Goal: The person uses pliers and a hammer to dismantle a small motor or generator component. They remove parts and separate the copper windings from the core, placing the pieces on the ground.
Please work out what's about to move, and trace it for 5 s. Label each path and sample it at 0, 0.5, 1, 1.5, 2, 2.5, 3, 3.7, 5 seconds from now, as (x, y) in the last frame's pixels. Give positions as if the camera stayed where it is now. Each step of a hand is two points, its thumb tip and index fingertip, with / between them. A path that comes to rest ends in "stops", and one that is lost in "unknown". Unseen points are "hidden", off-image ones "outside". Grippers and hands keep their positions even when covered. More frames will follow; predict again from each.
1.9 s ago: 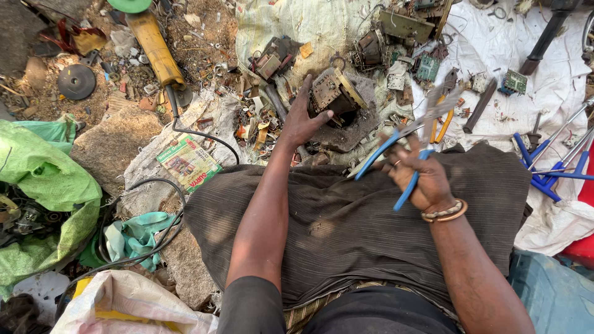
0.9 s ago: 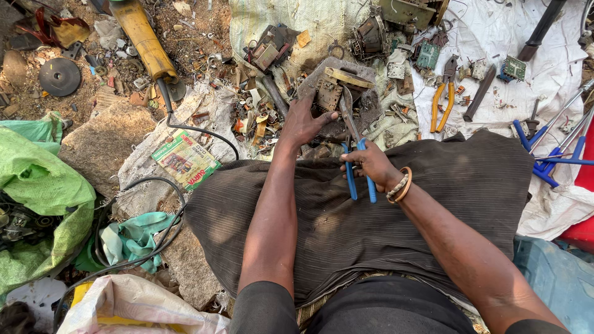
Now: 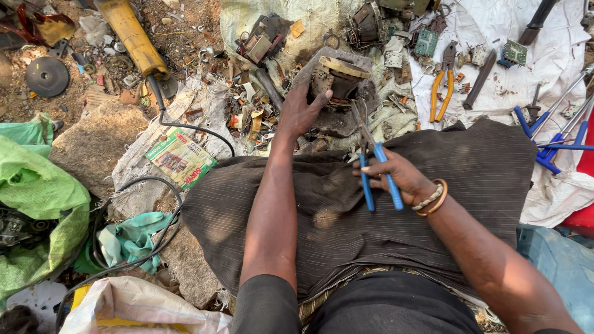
blue-handled snips: (369, 150) (378, 142) (389, 138) (418, 137) (385, 159) (403, 127) (399, 131) (398, 131) (379, 148)
left hand: (331, 94)/(307, 77) (325, 88)/(310, 71) (345, 103)/(312, 63) (341, 100)/(344, 87) (320, 82)/(304, 60) (332, 88)/(317, 64) (327, 84)/(319, 67) (335, 90)/(326, 70) (329, 86)/(325, 69)
right hand: (366, 168)/(361, 148) (368, 157)/(374, 132) (387, 152)/(380, 137) (420, 153)/(401, 136) (389, 169)/(372, 159) (397, 150)/(395, 113) (389, 148)/(393, 120) (389, 150)/(387, 118) (378, 161)/(367, 145)

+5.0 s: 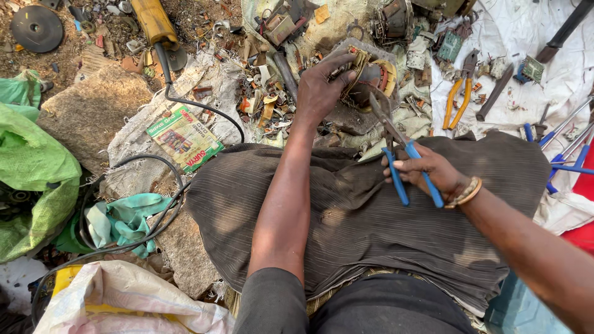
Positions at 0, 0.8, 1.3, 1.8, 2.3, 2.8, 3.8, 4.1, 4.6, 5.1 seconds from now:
blue-handled snips: (399, 145) (394, 158) (389, 143) (378, 123) (396, 126) (426, 120) (438, 112) (440, 93) (400, 101) (394, 116)
copper-wound component with yellow rim and terminal board: (370, 80) (357, 77) (362, 75) (360, 73) (358, 77) (357, 74) (346, 88) (350, 81) (352, 76) (347, 75)
left hand: (355, 75)/(353, 56) (338, 96)/(338, 84) (335, 99)/(346, 77) (325, 89)/(342, 58) (331, 85)/(346, 68) (337, 71)/(329, 57) (346, 80)/(325, 60) (358, 89)/(331, 66) (356, 68)/(331, 72) (325, 65)/(329, 64)
right hand: (398, 159)/(385, 140) (399, 173)/(383, 144) (391, 151)/(378, 144) (374, 142)/(385, 102) (382, 144)/(394, 111) (428, 127)/(416, 126) (430, 147)/(442, 107) (463, 124)/(460, 79) (424, 111)/(410, 83) (411, 140)/(396, 104)

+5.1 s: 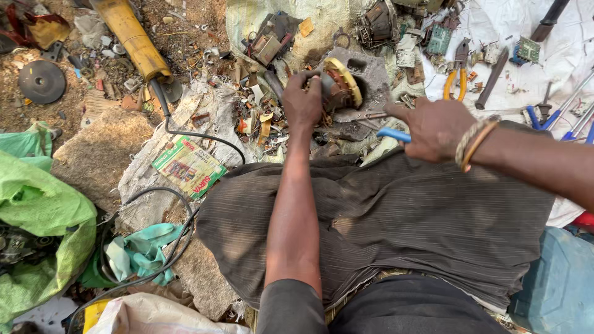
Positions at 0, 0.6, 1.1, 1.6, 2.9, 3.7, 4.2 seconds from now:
blue-handled snips: (388, 122) (390, 113) (367, 98) (432, 109) (405, 111) (465, 75) (373, 153)
copper-wound component with yellow rim and terminal board: (338, 86) (331, 81) (319, 77) (312, 84) (342, 105) (348, 92) (342, 92)
left hand: (315, 79)/(319, 77) (313, 80)/(312, 75) (291, 79)/(294, 74) (283, 77)/(291, 74) (319, 135)/(304, 101) (321, 119)/(309, 110) (328, 127)/(311, 112)
right hand: (408, 144)/(389, 110) (395, 144)/(392, 101) (387, 119)/(371, 90) (428, 135)/(424, 89) (408, 141)/(418, 88) (449, 100)/(444, 79) (369, 172)/(369, 164)

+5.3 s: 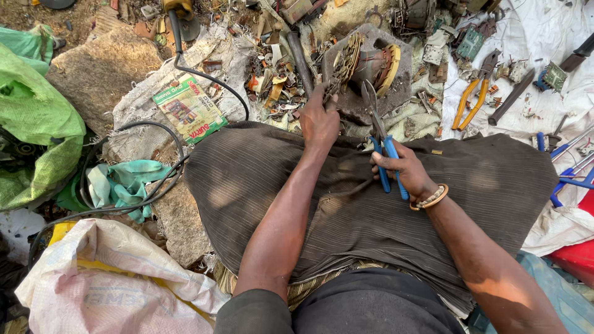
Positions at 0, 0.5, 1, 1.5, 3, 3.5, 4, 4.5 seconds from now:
blue-handled snips: (382, 139) (379, 136) (369, 123) (369, 112) (365, 112) (382, 101) (365, 113) (369, 114)
left hand: (335, 101)/(329, 87) (330, 72)/(325, 62) (328, 74)/(322, 71) (328, 76)/(327, 66) (332, 75)/(326, 67) (325, 77)/(334, 66) (331, 71)/(334, 64) (331, 70)/(327, 66)
right hand: (377, 155)/(374, 148) (374, 154)/(371, 146) (363, 138)/(364, 125) (361, 128)/(361, 121) (355, 130)/(367, 109) (374, 124)/(385, 98) (361, 124)/(358, 122) (360, 132)/(362, 123)

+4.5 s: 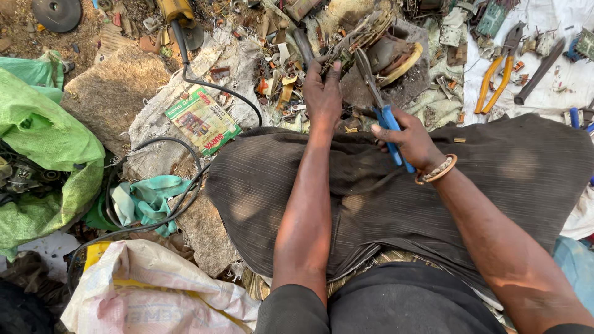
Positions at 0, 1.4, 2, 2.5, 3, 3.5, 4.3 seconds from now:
blue-handled snips: (381, 109) (398, 90) (387, 93) (394, 116) (389, 104) (391, 102) (397, 112)
left hand: (338, 67)/(333, 62) (344, 65)/(339, 55) (325, 62)/(322, 57) (335, 79)/(331, 64) (327, 84)/(332, 71) (330, 86)/(339, 72) (349, 76)/(338, 64)
right hand: (374, 130)/(374, 119) (388, 114)/(398, 85) (381, 114)/(383, 112) (385, 136)/(386, 122) (379, 127)/(387, 94) (387, 126)/(391, 100) (389, 136)/(400, 102)

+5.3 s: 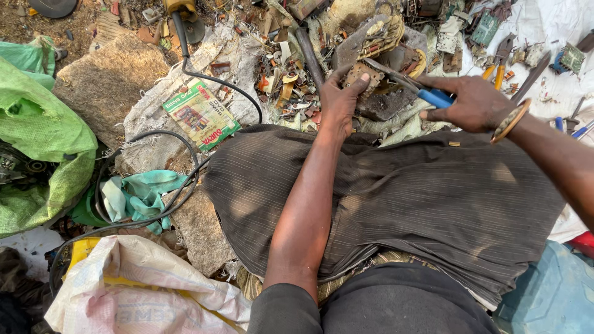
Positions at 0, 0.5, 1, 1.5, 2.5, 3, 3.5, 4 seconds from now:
blue-handled snips: (420, 92) (440, 125) (444, 132) (453, 120) (437, 122) (433, 122) (425, 127) (426, 123)
left hand: (371, 75)/(356, 60) (410, 70)/(411, 41) (403, 76)/(397, 63) (404, 81)/(394, 52) (394, 69)/(394, 56) (398, 73)/(401, 51) (393, 61)/(390, 41) (394, 56)/(388, 40)
right hand: (421, 113)/(422, 80) (431, 146)/(430, 136) (436, 151)/(431, 134) (443, 144)/(451, 111) (433, 142)/(431, 134) (425, 141)/(425, 134) (423, 143)/(406, 123) (408, 145)/(424, 115)

